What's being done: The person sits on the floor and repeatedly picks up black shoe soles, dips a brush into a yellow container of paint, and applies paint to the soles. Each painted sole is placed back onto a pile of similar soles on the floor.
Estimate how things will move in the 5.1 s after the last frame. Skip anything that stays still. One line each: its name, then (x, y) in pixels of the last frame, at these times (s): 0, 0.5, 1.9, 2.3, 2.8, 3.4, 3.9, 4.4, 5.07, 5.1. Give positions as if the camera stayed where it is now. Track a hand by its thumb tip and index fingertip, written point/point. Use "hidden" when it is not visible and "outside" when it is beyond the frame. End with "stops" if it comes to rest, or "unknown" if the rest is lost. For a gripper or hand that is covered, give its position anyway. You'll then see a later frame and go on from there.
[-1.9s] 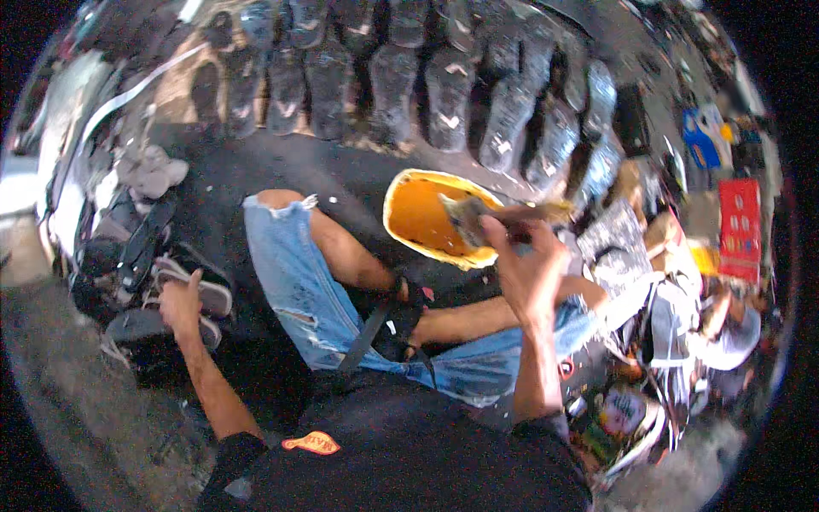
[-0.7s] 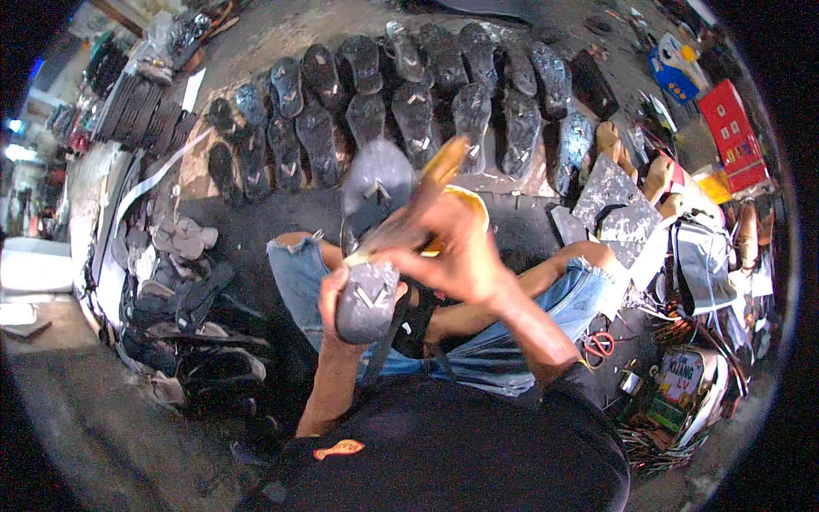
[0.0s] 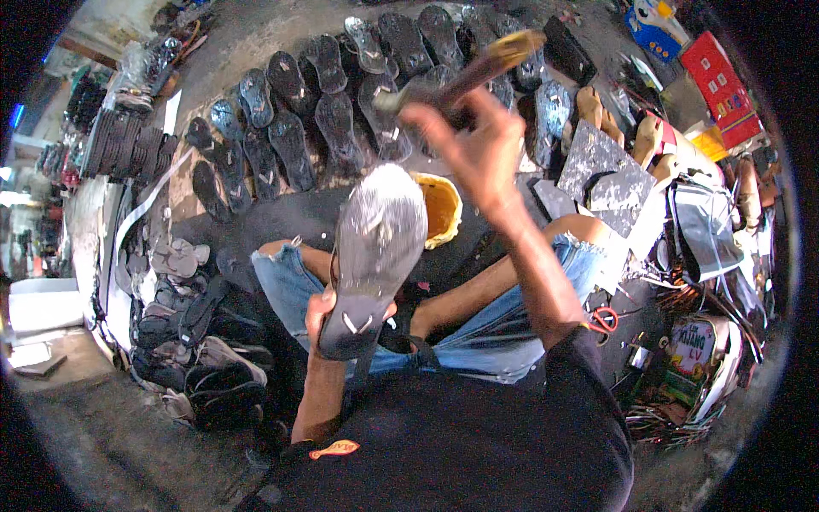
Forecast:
wooden-handled brush: (454, 84) (416, 241) (506, 142) (515, 134) (425, 201) (491, 219) (382, 210) (480, 89) (425, 243) (401, 269)
taupe flip-flop with black sole: (374, 256) (354, 192) (173, 109) (228, 114) stops
black flip-flop: hidden hidden hidden hidden (246, 277) (291, 268) (344, 246) (364, 254) (347, 191) (338, 183)
left hand: (325, 287)/(367, 271) (313, 217)/(344, 195) (167, 123)/(169, 117) (218, 135)/(223, 136) (279, 299)/(262, 298) (300, 306)/(285, 282) (307, 278)/(351, 256) (324, 296)/(367, 259) (303, 220)/(331, 185) (299, 219)/(332, 185)
right hand: (414, 117)/(438, 105) (354, 263)/(372, 250) (469, 157)/(481, 156) (486, 134)/(510, 126) (428, 207)/(432, 196) (499, 200)/(497, 197) (346, 224)/(356, 198) (426, 115)/(442, 101) (359, 286)/(371, 263) (358, 289)/(370, 267)

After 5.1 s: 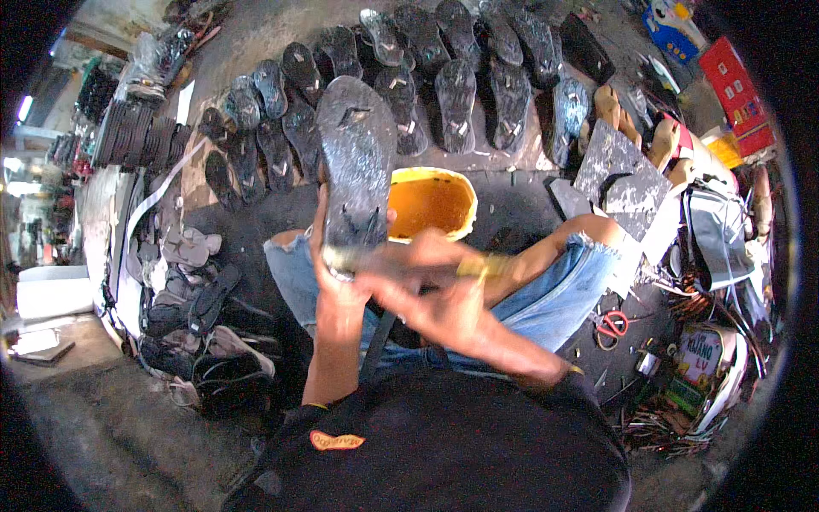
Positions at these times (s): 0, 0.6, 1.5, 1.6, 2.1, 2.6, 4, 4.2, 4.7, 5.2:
wooden-handled brush: (416, 265) (369, 335) (488, 94) (502, 112) (441, 201) (488, 243) (446, 144) (382, 316) (465, 164) (497, 88)
black flip-flop: (354, 175) (357, 170) (220, 119) stops
taupe flip-flop with black sole: (184, 248) (184, 248) (184, 248) (184, 248) (155, 252) (302, 260) (377, 200) (358, 176) (370, 182) (417, 226)
left hand: (314, 211)/(348, 178) (334, 195)/(351, 177) (226, 139)/(223, 138) (206, 165)/(202, 163) (169, 254)/(169, 262) (316, 298)/(304, 274) (333, 219)/(365, 198) (328, 208)/(361, 188) (353, 217)/(374, 196) (373, 233)/(397, 215)
right hand: (372, 283)/(384, 262) (375, 296)/(379, 284) (465, 101)/(480, 110) (494, 100)/(510, 110) (443, 208)/(448, 194) (490, 236)/(493, 231) (381, 192)/(405, 188) (364, 342)/(367, 315) (429, 188)/(445, 179) (455, 119)/(469, 109)

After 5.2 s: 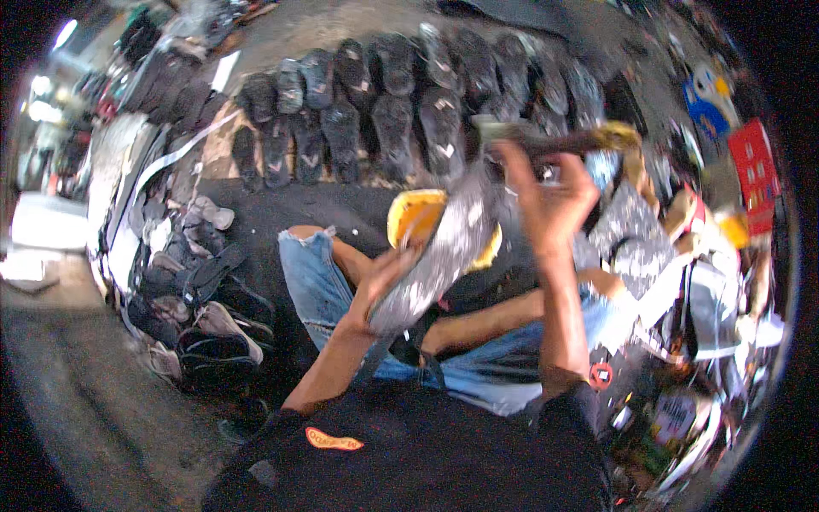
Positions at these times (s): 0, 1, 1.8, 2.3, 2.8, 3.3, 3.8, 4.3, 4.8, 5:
wooden-handled brush: (550, 138) (478, 222) (550, 233) (417, 250) (562, 150) (364, 369) (489, 223) (573, 220) (583, 236) (492, 222)
taupe flip-flop with black sole: (442, 250) (363, 128) stops
taupe flip-flop with black sole: (212, 214) (196, 224) (308, 249) (374, 250) (404, 256) (395, 197) (404, 189) (265, 101) (315, 139) (315, 139)
left hand: (402, 247)/(425, 235) (219, 218)/(195, 223) (317, 288)/(306, 265) (335, 280)/(384, 261) (392, 299)/(402, 273) (358, 212)/(390, 205) (396, 232)/(404, 208) (254, 121)/(261, 110) (273, 179)/(267, 177) (198, 238)/(179, 246)
right hand: (506, 158)/(519, 151) (473, 228)/(485, 221) (561, 215)/(549, 210) (390, 261)/(402, 239) (491, 159)/(510, 152) (372, 305)/(390, 273) (450, 234)/(474, 231) (523, 220)/(531, 218) (553, 228)/(556, 236) (495, 230)/(506, 223)

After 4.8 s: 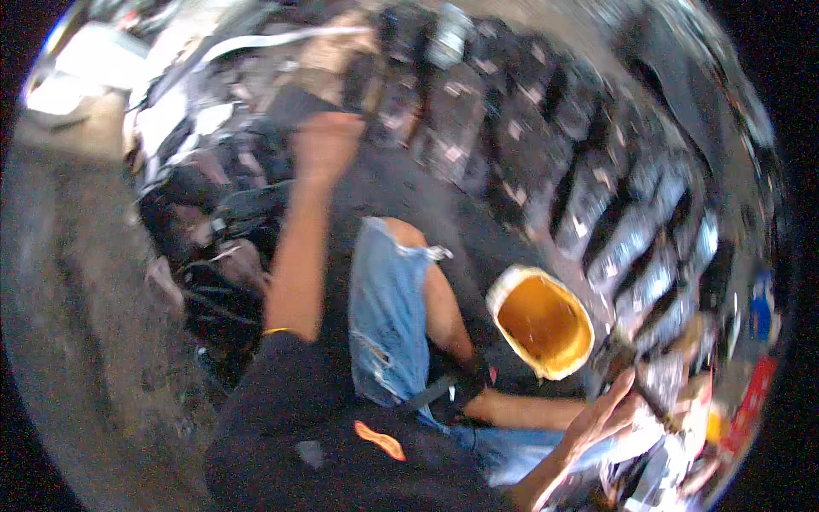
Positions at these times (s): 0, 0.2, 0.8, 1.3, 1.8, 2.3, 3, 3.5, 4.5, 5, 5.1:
wooden-handled brush: (640, 384) (580, 325) (584, 379) (541, 345) (630, 365) (578, 411) (552, 417) (704, 337) (616, 346) (648, 382) (640, 359)
black flip-flop: hidden (214, 159) (373, 264) (485, 350) (500, 351) (529, 326) (560, 297) (515, 310) (327, 78) (349, 93) (349, 93)
left hand: (349, 129)/(342, 123) (230, 156)/(205, 156) (344, 309)/(347, 276) (420, 344)/(477, 345) (416, 362)/(478, 331) (469, 328)/(502, 322) (516, 313)/(542, 305) (501, 351)/(498, 323) (311, 100)/(318, 82) (259, 142)/(233, 144) (249, 158)/(232, 163)
right hand: (626, 366)/(619, 364) (579, 336)/(590, 332) (590, 367)/(593, 363) (523, 361)/(550, 349) (600, 368)/(630, 348) (516, 430)/(543, 416) (539, 409)/(559, 396) (662, 340)/(663, 335) (602, 331)/(609, 329) (647, 382)/(642, 370) (635, 371)/(625, 352)

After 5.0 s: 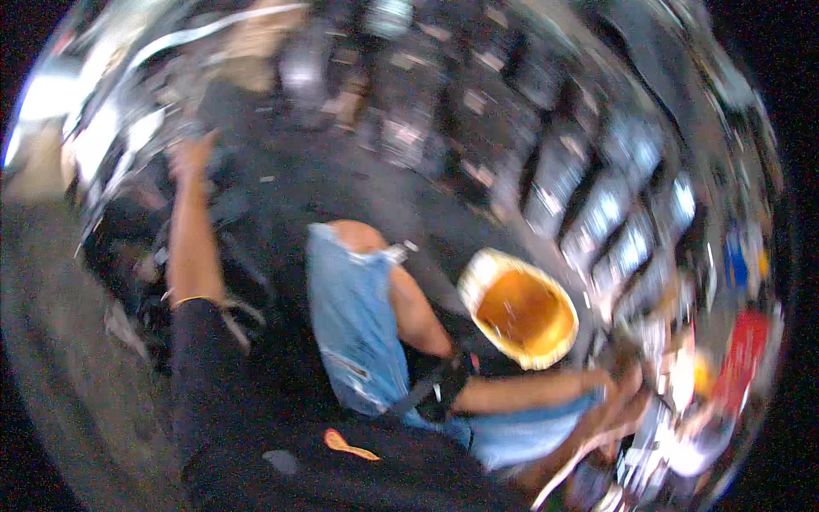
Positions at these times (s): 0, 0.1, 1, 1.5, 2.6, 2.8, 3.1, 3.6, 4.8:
wooden-handled brush: (633, 371) (626, 351) (553, 370) (594, 355) (605, 385) (499, 444) (482, 458) (511, 434) (650, 341)
black flip-flop: (192, 138) (187, 150) (210, 129) (496, 308) (531, 306) (547, 300) (551, 298) (561, 301) (548, 158)
left hand: (212, 132)/(186, 137) (203, 149)/(186, 156) (224, 148)/(210, 146) (426, 329)/(479, 313) (488, 315)/(515, 304) (516, 329)/(529, 293) (523, 305)/(537, 278) (516, 338)/(528, 307) (129, 184)/(116, 191)
right hand: (633, 373)/(627, 358) (622, 364)/(610, 343) (578, 357)/(576, 353) (565, 374)/(591, 349) (526, 420)/(538, 405) (518, 421)/(535, 407) (491, 445)/(505, 429) (502, 430)/(525, 419) (637, 326)/(640, 317)

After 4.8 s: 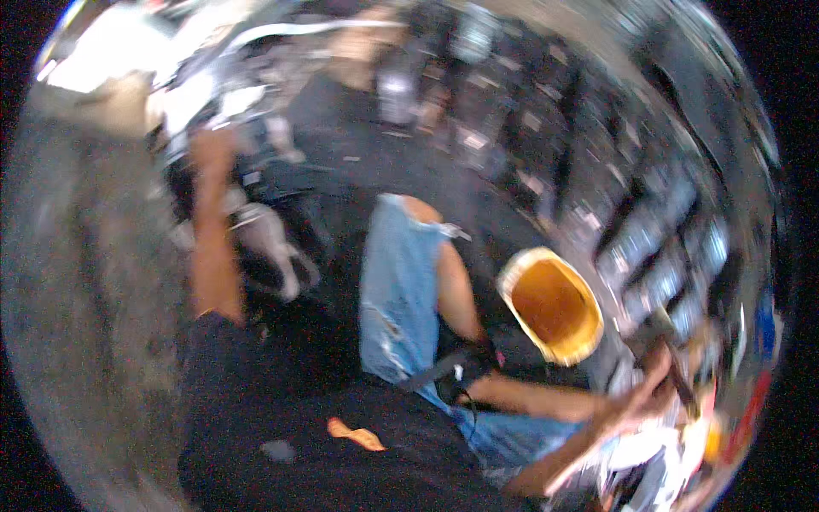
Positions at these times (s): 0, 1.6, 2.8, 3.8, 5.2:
wooden-handled brush: (672, 365) (538, 381) (557, 373) (665, 379) (594, 378)
black flip-flop: hidden (529, 348) (601, 315) (642, 223) (632, 224)
black flip-flop: hidden (327, 270) (327, 270) hidden (422, 279)
left hand: (230, 134)/(215, 137) (434, 318)/(485, 328) (505, 263)/(548, 260) (610, 215)/(612, 193) (389, 307)/(399, 283)
right hand: (659, 344)/(664, 341) (540, 354)/(562, 349) (531, 351)/(552, 347) (658, 349)/(656, 347) (596, 370)/(597, 366)

